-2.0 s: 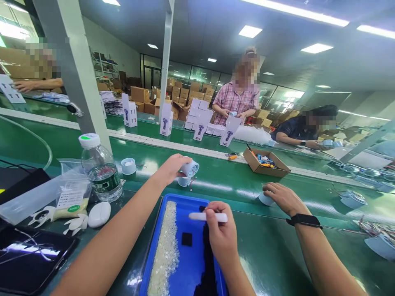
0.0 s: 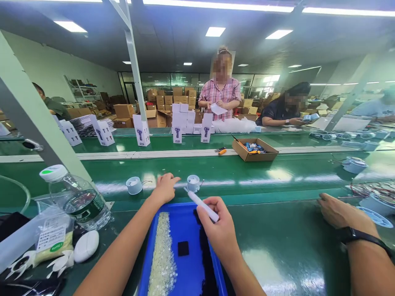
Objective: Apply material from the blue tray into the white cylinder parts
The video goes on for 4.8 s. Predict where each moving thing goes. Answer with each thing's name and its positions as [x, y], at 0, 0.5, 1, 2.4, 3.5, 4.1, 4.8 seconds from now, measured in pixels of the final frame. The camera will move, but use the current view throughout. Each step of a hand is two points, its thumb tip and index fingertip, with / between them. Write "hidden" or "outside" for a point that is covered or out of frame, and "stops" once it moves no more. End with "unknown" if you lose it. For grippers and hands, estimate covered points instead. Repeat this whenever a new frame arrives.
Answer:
white applicator pen: [202, 206] [184, 218] [182, 220] [198, 214] [191, 220] [191, 219] [192, 217]
white cylinder part: [162, 190] [152, 193] stops
white cylinder part: [193, 183] [187, 180] [144, 163] [130, 166] [137, 170] [139, 171] [148, 172]
left hand: [175, 190]/[182, 183] [186, 181]/[185, 182] [151, 153]/[149, 159] [147, 149]/[142, 157] [152, 151]/[147, 158] [154, 152]/[148, 159] [161, 156]/[155, 160]
right hand: [199, 206]/[202, 206] [183, 216]/[182, 216] [182, 218]/[182, 218] [193, 211]/[195, 217] [186, 218]/[191, 225] [187, 215]/[191, 221] [188, 213]/[190, 218]

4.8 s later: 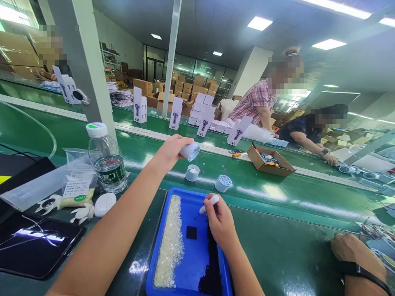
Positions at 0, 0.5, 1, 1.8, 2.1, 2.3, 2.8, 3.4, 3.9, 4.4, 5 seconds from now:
white applicator pen: [209, 205] [207, 207] [204, 212] [231, 195] [231, 195] [229, 194] [217, 197] [236, 186] [241, 187] [208, 201] [199, 204]
white cylinder part: [190, 150] [192, 153] [199, 160] [217, 170] [217, 171] [218, 172] [236, 175] [219, 160] [213, 175] stops
white cylinder part: [193, 173] [193, 173] [193, 173] [193, 173] [193, 173] [193, 173] [193, 173] [193, 173] [246, 172] [232, 161] [195, 131]
left hand: [194, 139]/[185, 142] [196, 141]/[187, 143] [203, 150]/[197, 153] [217, 159]/[207, 164] [217, 160]/[208, 165] [219, 163]/[210, 166] [220, 156]/[207, 169] [210, 165]/[203, 156] [228, 173]/[225, 173] unknown
right hand: [206, 200]/[205, 206] [202, 205]/[202, 210] [202, 211]/[200, 211] [235, 198]/[231, 192] [234, 197]/[229, 191] [231, 197]/[227, 190] [216, 202]/[204, 198] [236, 190]/[225, 198] [243, 193]/[238, 186] [210, 200]/[206, 200] [201, 203]/[197, 202]

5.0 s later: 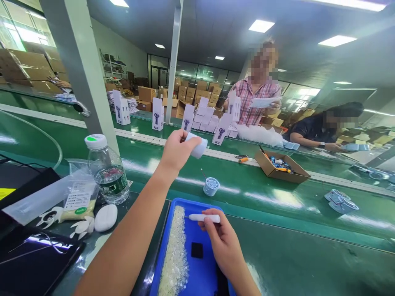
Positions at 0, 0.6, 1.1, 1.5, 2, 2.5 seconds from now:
white applicator pen: [205, 218] [225, 221] [224, 223] [219, 225] [235, 212] [241, 207]
white cylinder part: [196, 146] [197, 146] [197, 148] [203, 152] [211, 170] [218, 176]
left hand: [199, 139]/[189, 144] [200, 140]/[189, 145] [200, 141]/[191, 146] [208, 140]/[199, 148] [221, 162]/[215, 167] [228, 169]/[221, 171]
right hand: [207, 218]/[203, 215] [222, 213]/[223, 224] [221, 216]/[222, 225] [215, 221]/[216, 230] [237, 216]/[234, 210] [246, 211]/[239, 202]

